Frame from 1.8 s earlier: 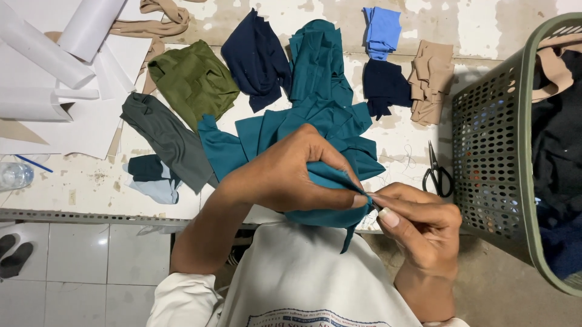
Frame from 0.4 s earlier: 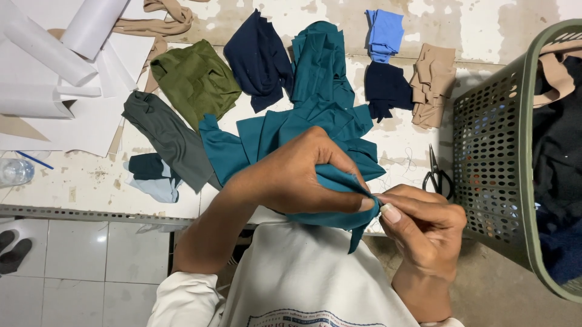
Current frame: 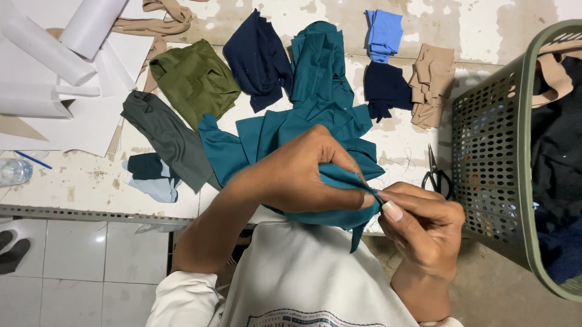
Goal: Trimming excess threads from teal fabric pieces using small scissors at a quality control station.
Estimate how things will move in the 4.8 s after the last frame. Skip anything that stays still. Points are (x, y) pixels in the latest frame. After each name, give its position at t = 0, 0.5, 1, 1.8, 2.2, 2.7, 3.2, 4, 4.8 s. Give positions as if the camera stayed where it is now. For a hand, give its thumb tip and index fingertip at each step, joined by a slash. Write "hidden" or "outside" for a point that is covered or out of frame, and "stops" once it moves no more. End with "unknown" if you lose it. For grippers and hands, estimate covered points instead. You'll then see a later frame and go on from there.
left hand: (371, 201)/(354, 208) (371, 201)/(352, 212) (371, 201)/(343, 210) (370, 202)/(345, 209) (370, 204)/(341, 211) (370, 205)/(329, 203) (370, 206)/(327, 202) (364, 207)/(321, 196) (364, 193)/(320, 196)
right hand: (388, 207)/(380, 195) (387, 207)/(383, 194) (386, 204)/(381, 192) (388, 211)/(381, 194) (387, 211)/(382, 193) (384, 209)/(380, 193) (383, 201)/(379, 190) (380, 205)/(379, 188) (365, 203)/(375, 184)

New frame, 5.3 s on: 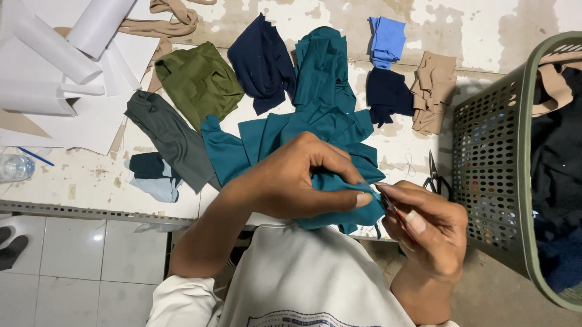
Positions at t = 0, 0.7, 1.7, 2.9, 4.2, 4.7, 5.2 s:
teal fabric piece: (341, 209) (335, 197) stops
left hand: (368, 199)/(367, 201) (369, 212)/(366, 215) (370, 211)/(362, 218) (369, 210)/(360, 219) (365, 212)/(357, 221) stops
right hand: (409, 217)/(387, 184) (387, 224)/(386, 204) (382, 220)/(384, 203) (380, 214)/(381, 202) (379, 217)/(380, 201) (378, 213)/(378, 200) (378, 220)/(380, 200)

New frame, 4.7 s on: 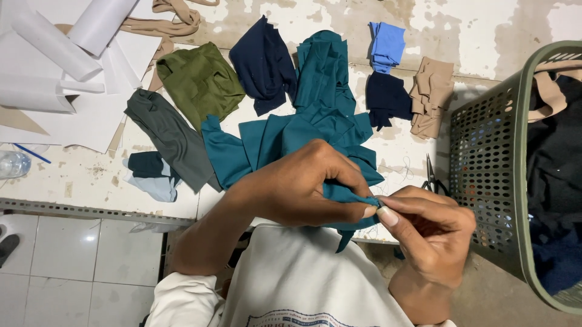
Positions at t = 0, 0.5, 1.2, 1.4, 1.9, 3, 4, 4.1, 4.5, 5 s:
teal fabric piece: (341, 194) (341, 195) (340, 194) (339, 194) (338, 195) (340, 197) (339, 208) (339, 210) (340, 214) (334, 224)
red thread snips: (389, 211) (397, 217) (388, 210) (393, 214) (395, 216) (399, 218) (417, 220) (419, 223) (410, 219) (389, 216)
left hand: (372, 212)/(366, 219) (372, 211)/(365, 218) (370, 210)/(364, 218) (369, 210)/(363, 219) (369, 211)/(362, 218) (368, 213)/(365, 216) (355, 192)/(357, 185) (358, 197)/(361, 192) (354, 199)/(363, 196) (352, 206)/(351, 201)
right hand: (381, 212)/(381, 200) (382, 219)/(383, 200) (380, 213)/(381, 199) (379, 214)/(380, 200) (381, 218)/(381, 200) (376, 212)/(378, 200) (379, 225)/(402, 200) (384, 228)/(405, 202) (379, 223)/(391, 196) (365, 221)/(367, 191)

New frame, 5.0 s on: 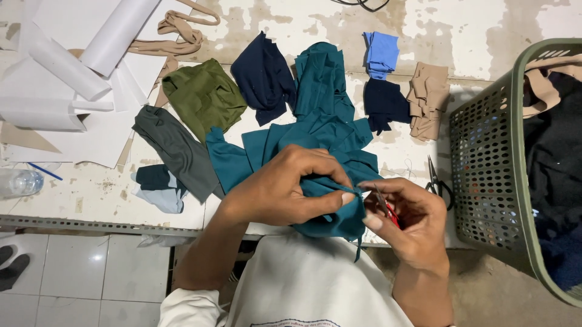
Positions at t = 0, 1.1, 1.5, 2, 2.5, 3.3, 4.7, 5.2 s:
red thread snips: (387, 209) (368, 208) (371, 205) (374, 201) (369, 209) (371, 204) (370, 211) (366, 208)
left hand: (349, 198)/(349, 194) (356, 196)/(358, 200) (359, 195)/(355, 203) (359, 193)/(351, 205) (341, 200)/(353, 194) (340, 204)/(339, 201) (348, 198)/(354, 200) (352, 198)/(360, 195)
right hand: (365, 215)/(365, 187) (366, 212)/(369, 192) (369, 206)/(372, 194) (373, 203)/(376, 189) (361, 212)/(361, 190) (348, 201)/(355, 206) (370, 214)/(360, 194) (364, 212)/(365, 192)

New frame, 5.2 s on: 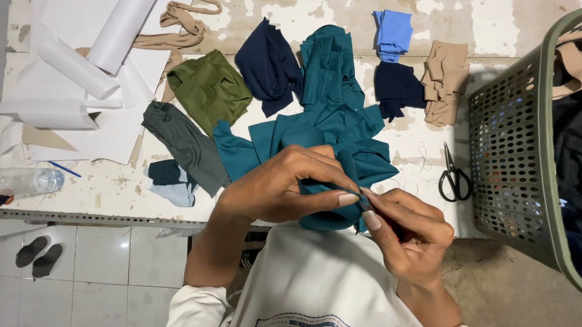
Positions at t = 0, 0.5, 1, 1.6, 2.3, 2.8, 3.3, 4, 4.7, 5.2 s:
teal fabric piece: (331, 213) (332, 211) (334, 210) (340, 210) (338, 206) (339, 207) (339, 207) (341, 209) (338, 201) (328, 200)
red thread snips: (369, 208) (368, 208) (373, 206) (378, 199) (376, 198) (378, 199) (375, 205) (377, 200) (399, 201) (378, 188)
left hand: (351, 201)/(361, 197) (351, 200)/(359, 197) (355, 197)/(362, 194) (361, 193)/(370, 191) (358, 189)/(365, 183) (358, 191)/(368, 187) (356, 196)/(366, 192) (361, 193)/(370, 191) (360, 182)/(368, 174) (337, 182)/(343, 170)
right hand: (368, 212)/(369, 192) (369, 214)/(368, 194) (372, 206)/(372, 190) (376, 202)/(382, 187) (375, 202)/(377, 182) (378, 205)/(382, 184) (377, 212)/(373, 193) (378, 206)/(375, 188) (372, 197)/(384, 182) (353, 197)/(357, 190)

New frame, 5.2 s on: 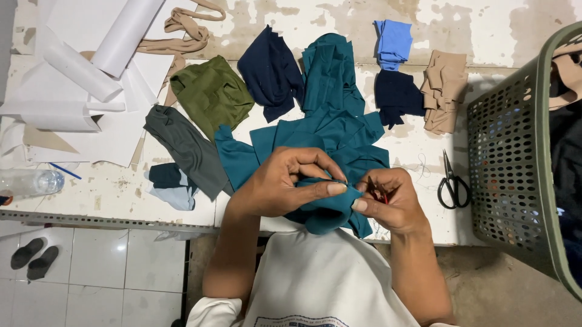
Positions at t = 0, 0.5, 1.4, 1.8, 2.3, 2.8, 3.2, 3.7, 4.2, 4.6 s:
teal fabric piece: (331, 205) (335, 206) (321, 213) (335, 220) (336, 215) (332, 214) (333, 213) stops
red thread snips: (380, 193) (385, 192) (359, 205) (380, 213) (364, 208) (361, 205) (361, 204) stops
left hand: (341, 188)/(346, 175) (329, 186)/(335, 185) (320, 196)/(325, 203) (342, 198)/(349, 197) (348, 198)/(352, 194) (346, 196)/(350, 192) (345, 196)/(350, 193) (349, 196)/(352, 193) stops
right hand: (355, 202)/(359, 195) (362, 187)/(363, 203) (331, 200)/(334, 192) (388, 218)/(365, 187) (366, 214)/(365, 193) (364, 210)/(361, 193) (364, 211)/(361, 192) (365, 209)/(364, 190) stops

